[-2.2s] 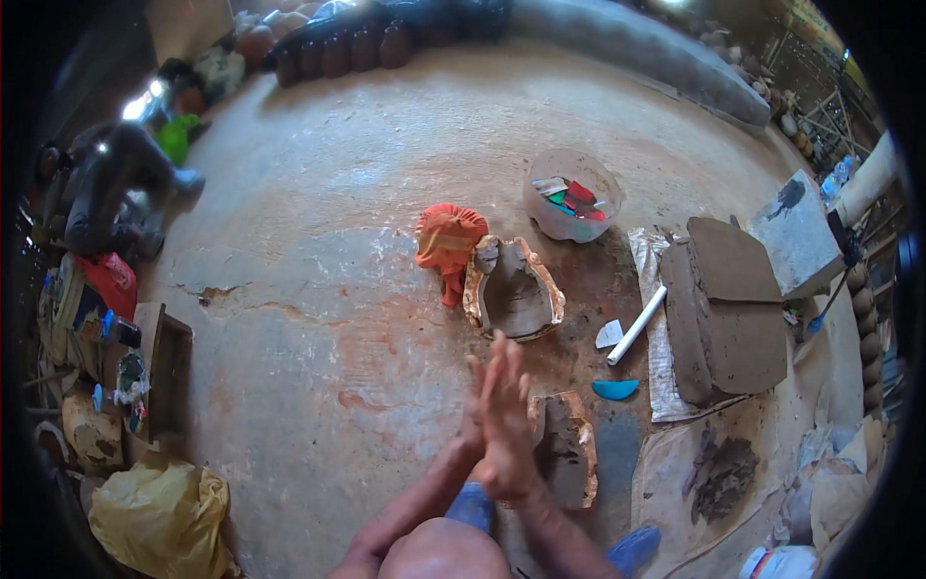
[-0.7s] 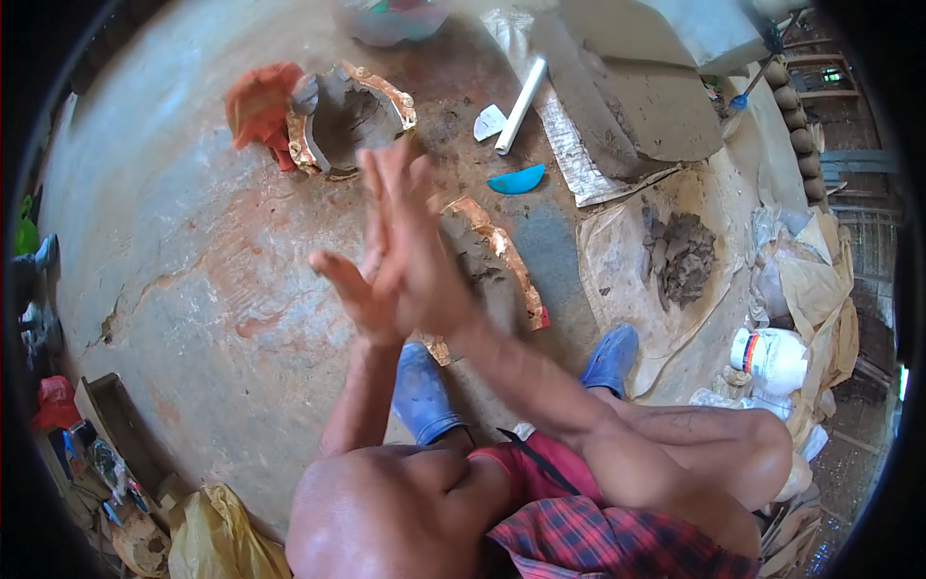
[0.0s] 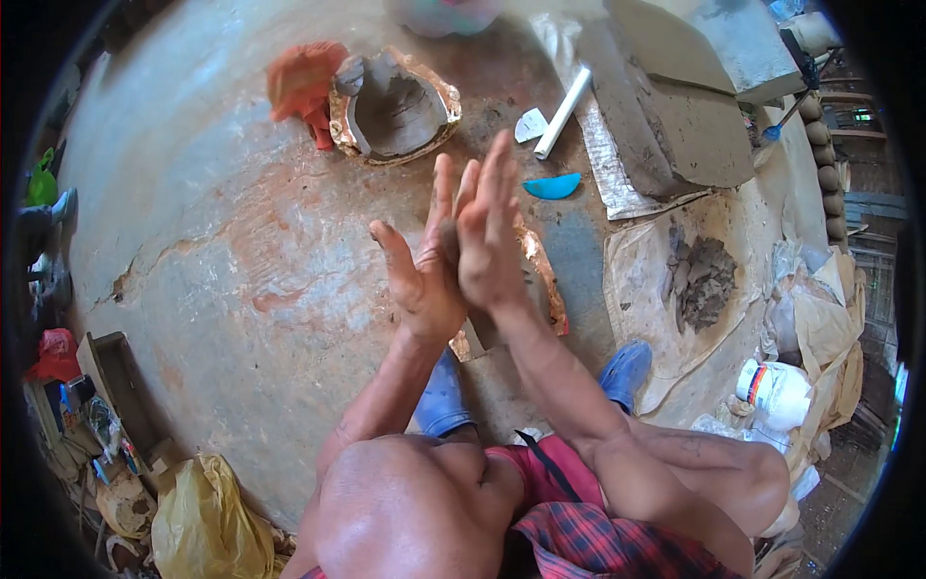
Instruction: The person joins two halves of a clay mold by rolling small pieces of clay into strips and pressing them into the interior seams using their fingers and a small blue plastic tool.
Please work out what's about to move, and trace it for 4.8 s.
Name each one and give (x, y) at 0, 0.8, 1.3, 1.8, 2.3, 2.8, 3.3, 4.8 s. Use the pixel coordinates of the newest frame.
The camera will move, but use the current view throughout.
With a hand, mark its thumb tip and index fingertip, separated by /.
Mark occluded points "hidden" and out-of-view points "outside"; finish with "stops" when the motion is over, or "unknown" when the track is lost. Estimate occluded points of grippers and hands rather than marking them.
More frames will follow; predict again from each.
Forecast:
clay-lined plaster mold half: (527, 287) (491, 281) (468, 300) (470, 301) (463, 301) (453, 301) (452, 304) (481, 283)
rolled gray clay strip: (449, 242) (546, 200) (454, 228) (455, 229) (464, 251) (461, 259) (473, 274) hidden
left hand: (352, 231)/(430, 162) (447, 224)/(446, 211) (448, 283)/(409, 230) (457, 267)/(432, 242) (453, 265)/(447, 244) (459, 250)/(454, 244) (461, 262)/(455, 251) (461, 280)/(427, 270)
right hand: (451, 235)/(494, 142) (543, 201)/(574, 167) (455, 233)/(458, 183) (454, 236)/(457, 194) (465, 257)/(474, 240) (467, 269)/(473, 253) (463, 276)/(475, 268) (568, 301)/(535, 306)

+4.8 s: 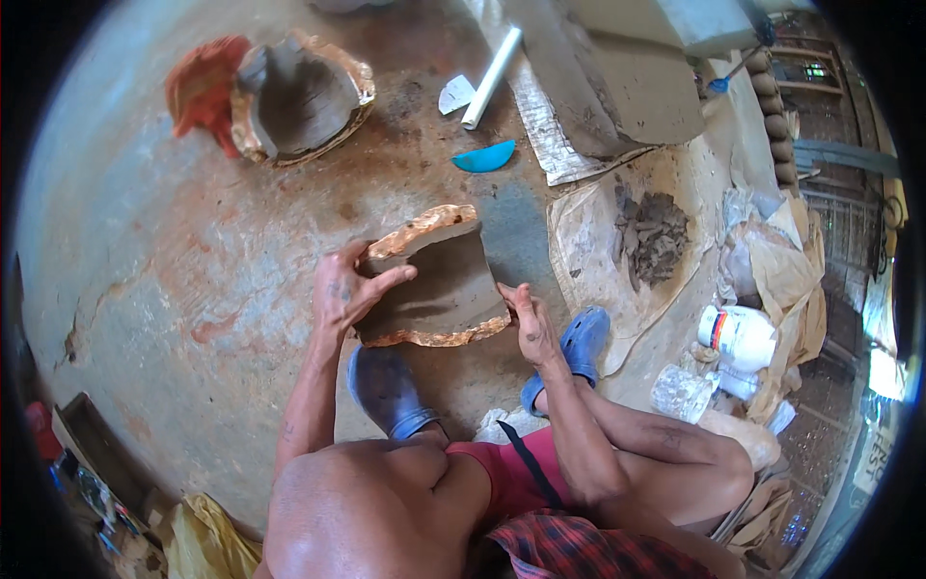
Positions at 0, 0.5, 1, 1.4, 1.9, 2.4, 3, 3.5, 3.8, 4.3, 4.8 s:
clay-lined plaster mold half: (431, 278) (407, 258) (387, 287) (366, 263) (351, 249) (351, 249) (351, 249) (376, 272) (373, 257) (377, 265) (373, 251)
clay-lined plaster mold half: (301, 98) (301, 98) (301, 98) (301, 98) (301, 98) (307, 103) (355, 194) (360, 213) (355, 204) (358, 204) (357, 196)
left hand: (410, 269)/(373, 262) (366, 285)/(327, 268) (325, 301)/(317, 280) (305, 268)/(323, 267) (248, 215)/(250, 216) (265, 135)/(258, 129) (271, 242)/(306, 184) (274, 264)/(308, 197) (287, 298)/(289, 209) (291, 308)/(284, 221) (400, 312)/(308, 194)
right hand: (529, 280)/(494, 284) (482, 249)/(459, 247) (470, 221)/(456, 237) (441, 188)/(451, 223) (425, 107)/(440, 137) (381, 80)/(383, 98) (440, 171)/(397, 163) (438, 194)/(406, 181) (451, 175)/(398, 170) (427, 166)/(388, 169) (459, 218)/(365, 165)

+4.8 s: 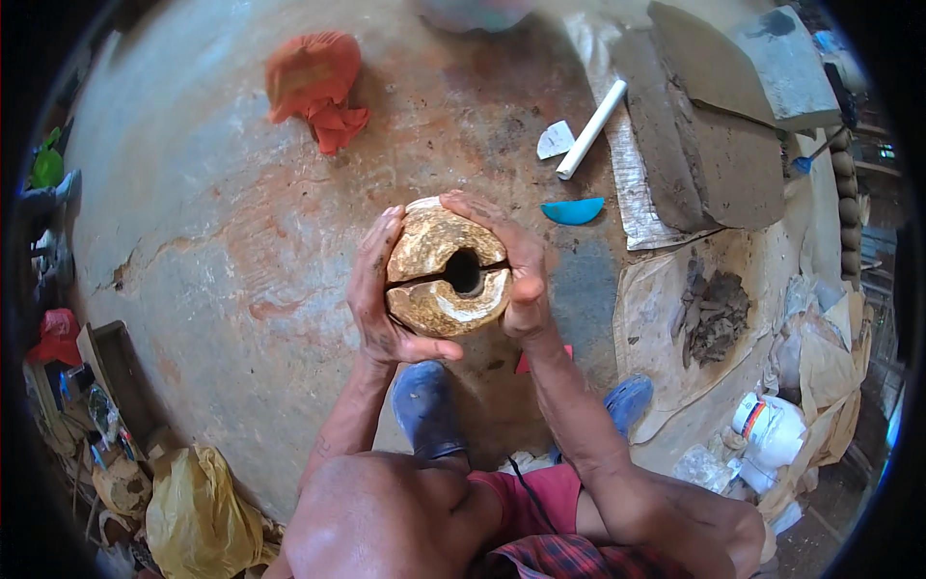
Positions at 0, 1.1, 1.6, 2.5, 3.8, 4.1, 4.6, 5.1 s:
clay-lined plaster mold half: (451, 304) (443, 310) (436, 260) (418, 177) (421, 168) stops
clay-lined plaster mold half: (441, 236) (441, 245) (439, 172) (438, 243) (430, 251) stops
left hand: (459, 355)/(392, 220) (445, 351)/(384, 239) (452, 296)/(385, 211) (410, 121)/(422, 118) (391, 124)/(395, 133) (398, 146)/(385, 113) (368, 170)/(345, 134) (394, 148)/(377, 134)
right hand: (537, 288)/(453, 205) (486, 290)/(493, 216) (500, 272)/(487, 198) (462, 24)/(473, 88) (477, 253)/(478, 224) (401, 237)/(391, 216) (357, 199)/(348, 179) (374, 203)/(368, 183)

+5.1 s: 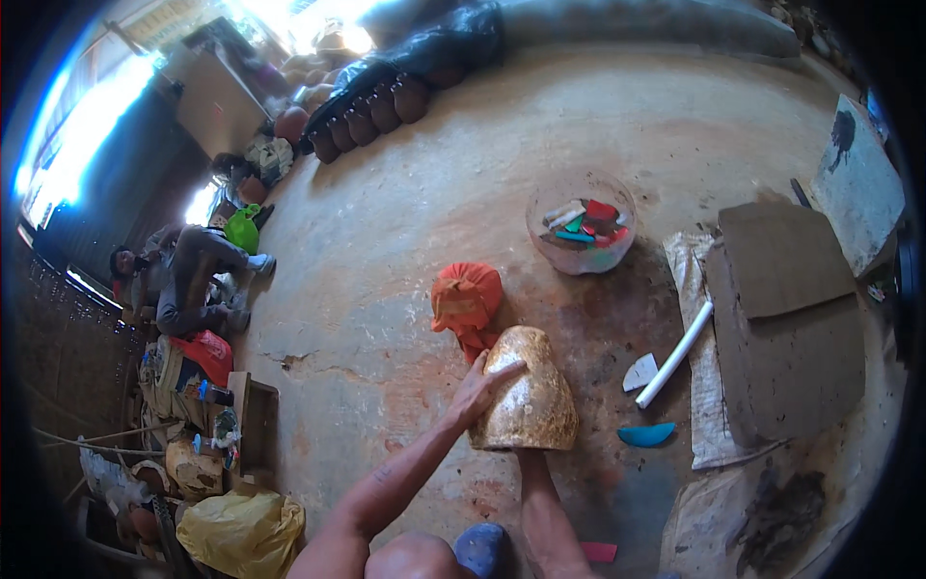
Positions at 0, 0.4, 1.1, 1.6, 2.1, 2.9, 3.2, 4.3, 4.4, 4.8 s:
left hand: (515, 371)/(511, 354) (517, 370)/(498, 360) (517, 382)/(499, 357) (511, 379)/(522, 362) (513, 358)/(508, 353) (505, 352)/(505, 347) (502, 424)/(484, 364) (484, 442)/(480, 395) stops
right hand: (502, 403)/(502, 386) (506, 425)/(507, 406) (511, 504)/(514, 482) (504, 484)/(510, 459) (490, 425)/(496, 400) (493, 465)/(494, 432) (497, 470)/(504, 425) (485, 462)/(500, 421) (488, 465)/(509, 422) (527, 473)/(518, 443)

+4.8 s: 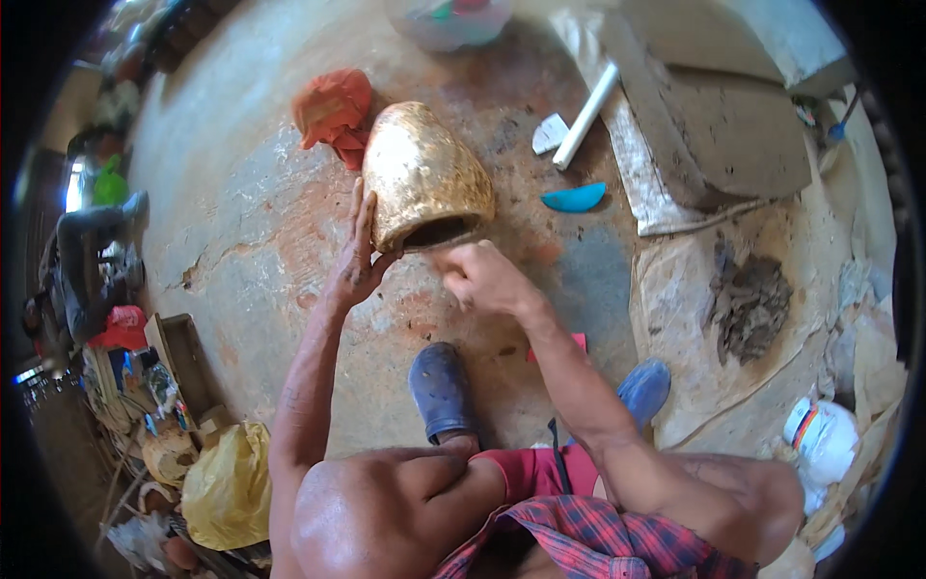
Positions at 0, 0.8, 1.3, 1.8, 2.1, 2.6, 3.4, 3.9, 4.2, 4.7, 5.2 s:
left hand: (396, 252)/(365, 188) (480, 227)/(477, 205) (492, 179)/(479, 157) (455, 174)/(455, 159) (450, 176)/(457, 161) (476, 172)/(466, 157) (504, 180)/(495, 152) (485, 246)/(493, 216) (487, 254)/(481, 219) (500, 235)/(483, 192) (443, 269)/(420, 229)
right hand: (449, 267)/(428, 235) (400, 150)/(449, 109) (413, 143)/(461, 105) (411, 143)/(459, 108) (421, 142)/(470, 107) (426, 135)/(474, 109) (430, 130)/(453, 98) (416, 134)/(468, 106) (401, 135)/(452, 105) (432, 165)/(442, 117) (752, 323)/(771, 309)

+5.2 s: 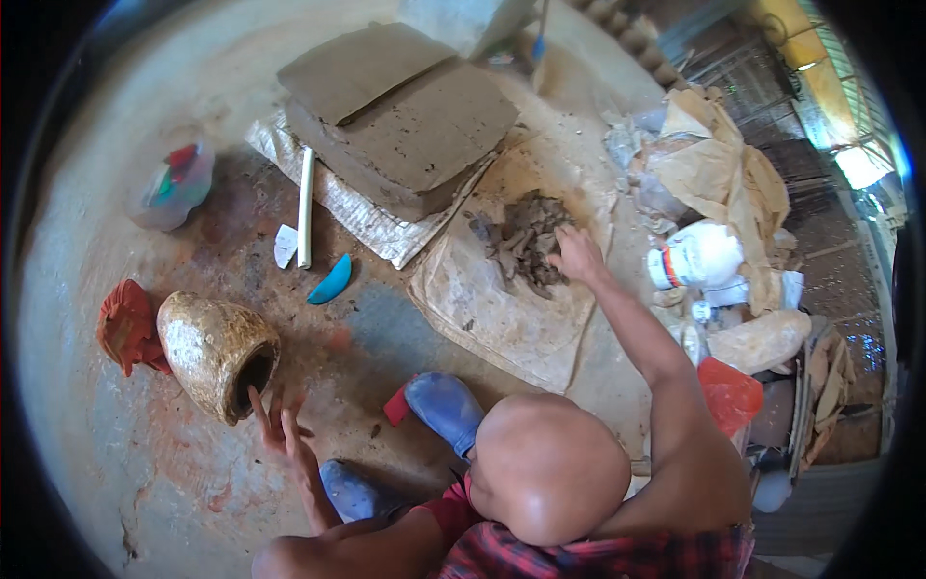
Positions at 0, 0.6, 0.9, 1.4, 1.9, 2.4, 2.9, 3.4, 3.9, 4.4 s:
small dark clay roll: hidden hidden hidden hidden hidden (404, 298) (367, 310) (347, 326) (296, 341) hidden
left hand: (286, 407)/(250, 387) (268, 420)/(249, 380) (326, 386)/(325, 337) (499, 310)/(494, 280) (420, 238)/(395, 222) (348, 288)/(327, 236) (324, 327)/(299, 246) (278, 349)/(286, 271) (245, 366)/(257, 286) (197, 360)/(194, 365)
right hand: (555, 256)/(562, 233) (549, 260)/(552, 254) (561, 241)/(571, 239) (557, 251)/(563, 255) (462, 281)/(440, 248) (402, 305)/(342, 230) (363, 280)/(310, 210) (317, 298)/(314, 220) (317, 328)/(304, 267) (272, 395)/(258, 377)

